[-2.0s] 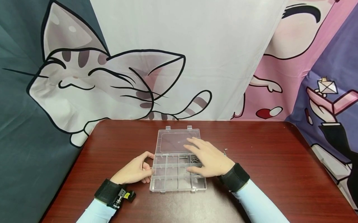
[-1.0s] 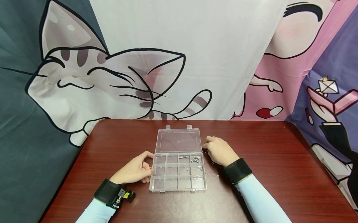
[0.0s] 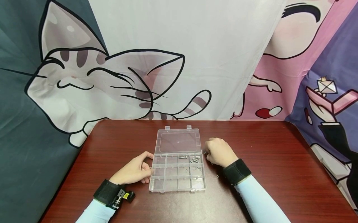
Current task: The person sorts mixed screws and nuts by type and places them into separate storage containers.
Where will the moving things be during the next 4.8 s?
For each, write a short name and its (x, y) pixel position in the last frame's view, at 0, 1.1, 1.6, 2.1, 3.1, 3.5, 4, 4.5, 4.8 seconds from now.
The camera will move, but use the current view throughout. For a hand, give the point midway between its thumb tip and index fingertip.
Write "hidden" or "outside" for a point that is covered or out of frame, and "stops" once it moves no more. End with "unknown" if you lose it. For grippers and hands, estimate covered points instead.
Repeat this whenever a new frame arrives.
small metal nut: (205, 153) hidden hidden hidden (206, 153) (207, 154) (197, 158) (189, 164) hidden
right hand: (206, 154) (180, 170) (174, 165) (195, 148) (205, 156) (207, 156) (196, 158) (188, 164) (176, 167)

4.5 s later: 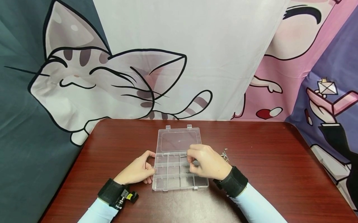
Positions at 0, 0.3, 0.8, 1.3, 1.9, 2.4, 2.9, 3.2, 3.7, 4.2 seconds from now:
short silver screw: hidden hidden hidden hidden (227, 152) (225, 153) (204, 173) (199, 179) hidden hidden
right hand: (189, 163) (177, 166) (182, 160) (217, 150) (223, 152) (223, 154) (204, 173) (200, 181) (188, 179) (204, 170)

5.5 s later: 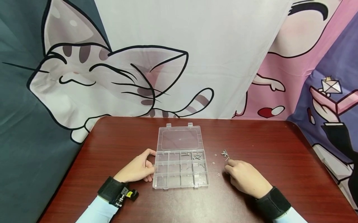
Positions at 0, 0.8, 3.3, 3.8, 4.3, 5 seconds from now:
short silver screw: (227, 170) (202, 175) hidden hidden hidden hidden
short silver screw: hidden hidden (222, 155) (220, 156) (207, 166) (202, 175)
right hand: (226, 174) (203, 175) (220, 155) (217, 158) (205, 168) (201, 175)

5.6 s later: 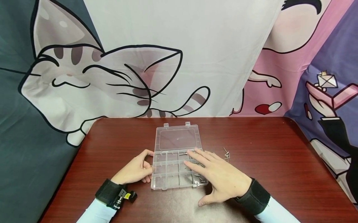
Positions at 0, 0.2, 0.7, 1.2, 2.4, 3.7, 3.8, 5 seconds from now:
short silver screw: hidden hidden hidden (229, 154) (231, 155) (204, 173) (202, 176) hidden
right hand: (187, 183) (190, 178) (207, 157) (225, 152) (228, 155) (203, 173) (201, 174) (199, 165)

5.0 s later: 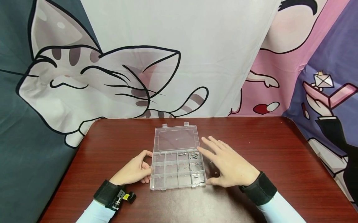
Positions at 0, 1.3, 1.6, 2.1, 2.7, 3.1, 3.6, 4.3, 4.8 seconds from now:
short silver screw: hidden (225, 154) (225, 155) (225, 153) (202, 174) (196, 183) hidden hidden hidden
right hand: (198, 165) (221, 156) (221, 155) (222, 154) (202, 173) (196, 181) (186, 183) (199, 152) (219, 148)

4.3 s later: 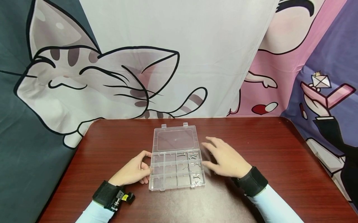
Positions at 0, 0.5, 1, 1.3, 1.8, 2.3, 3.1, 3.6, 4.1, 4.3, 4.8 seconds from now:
thin silver screw: hidden hidden (225, 148) (226, 148) (222, 149) (195, 156) hidden hidden hidden hidden hidden
left hand: (148, 164) (148, 164) (149, 164) (155, 165) stops
right hand: (198, 153) (218, 148) (222, 150) (224, 150) (221, 150) (192, 155) (163, 172) (189, 161) (223, 159) (225, 161) (229, 163)

